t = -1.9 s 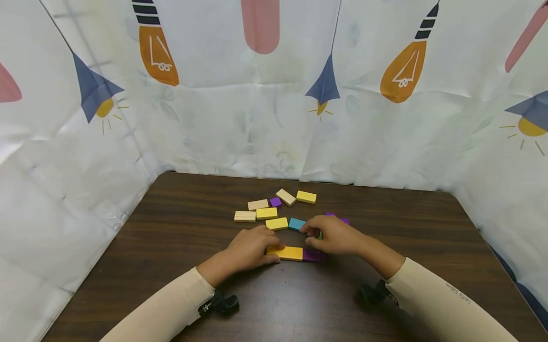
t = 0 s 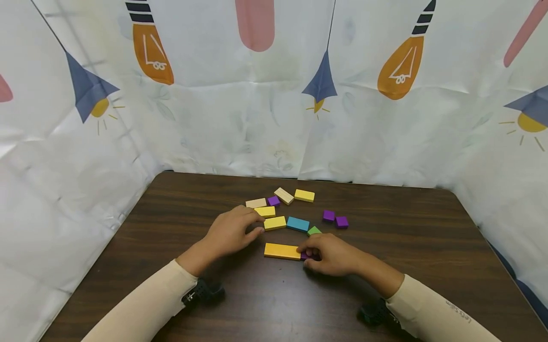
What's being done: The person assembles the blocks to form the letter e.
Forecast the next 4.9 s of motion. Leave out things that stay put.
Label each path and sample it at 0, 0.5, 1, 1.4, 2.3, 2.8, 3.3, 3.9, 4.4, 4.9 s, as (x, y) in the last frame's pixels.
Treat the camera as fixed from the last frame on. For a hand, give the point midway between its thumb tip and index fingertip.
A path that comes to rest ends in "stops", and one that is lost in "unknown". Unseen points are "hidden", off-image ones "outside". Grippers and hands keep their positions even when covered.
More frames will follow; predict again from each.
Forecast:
striped natural wood block: (243, 215) (243, 215) (243, 215) (243, 215) (250, 226) (252, 231) stops
left hand: (254, 229) (236, 217) (233, 216) (230, 217) (237, 231) (241, 238) (242, 240) stops

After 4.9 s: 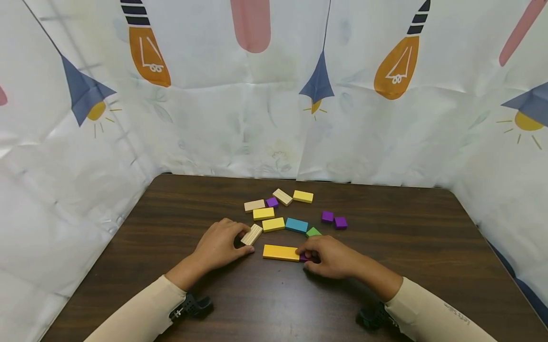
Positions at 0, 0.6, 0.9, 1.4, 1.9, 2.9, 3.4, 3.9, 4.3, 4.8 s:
left hand: (242, 243) (242, 243) (242, 243) (250, 246) (262, 258) (262, 259) (247, 223) (241, 212) (238, 213) (234, 207)

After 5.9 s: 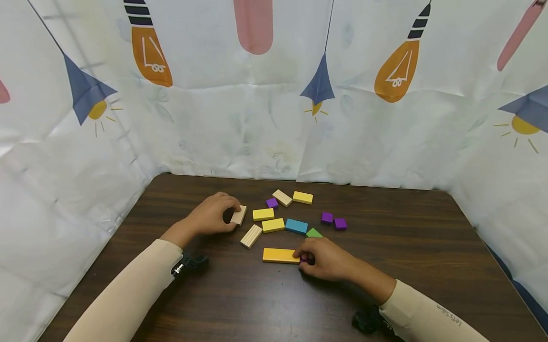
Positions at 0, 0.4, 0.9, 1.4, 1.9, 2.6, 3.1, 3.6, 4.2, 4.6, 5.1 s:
plain pale wood block: (238, 215) (236, 229) (240, 249) (240, 257) stops
left hand: (229, 219) (225, 234) (228, 254) (228, 264) (231, 270) (231, 267) (235, 260) (240, 256) (236, 264) (234, 266) (240, 242)

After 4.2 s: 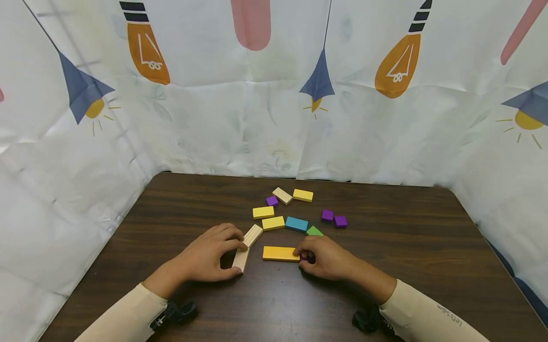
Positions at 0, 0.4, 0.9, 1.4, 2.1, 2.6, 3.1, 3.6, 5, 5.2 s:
small violet cube: (271, 200) (271, 200) (271, 200) (271, 200) (271, 200) (273, 200) (272, 198) (268, 198) (258, 244) (258, 248)
left hand: (235, 263) (233, 265) (239, 241) (249, 208) (263, 201) (266, 202) (266, 199) (262, 200) (251, 248) (250, 251)

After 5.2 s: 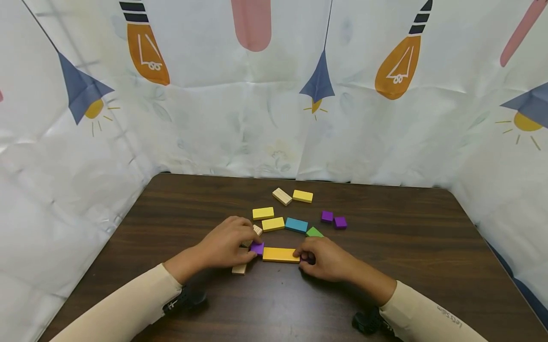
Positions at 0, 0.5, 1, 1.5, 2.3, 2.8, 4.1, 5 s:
left hand: (250, 252) (249, 256) (250, 258) (237, 258) (232, 263) (236, 240) (251, 216) (245, 211)

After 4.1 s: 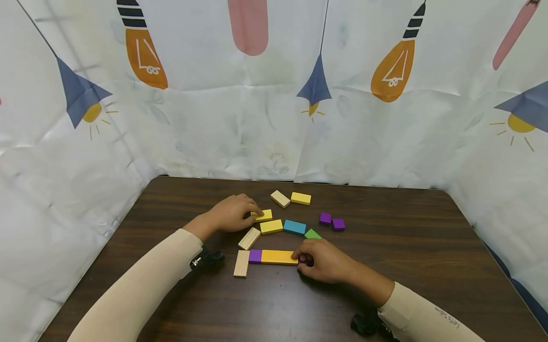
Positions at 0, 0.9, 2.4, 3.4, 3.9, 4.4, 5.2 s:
yellow rectangular block: (262, 215) (255, 212) (248, 230) (249, 269) (249, 286) (245, 297) (245, 294)
left hand: (249, 219) (244, 213) (236, 237) (236, 279) (237, 296) (234, 307) (233, 307)

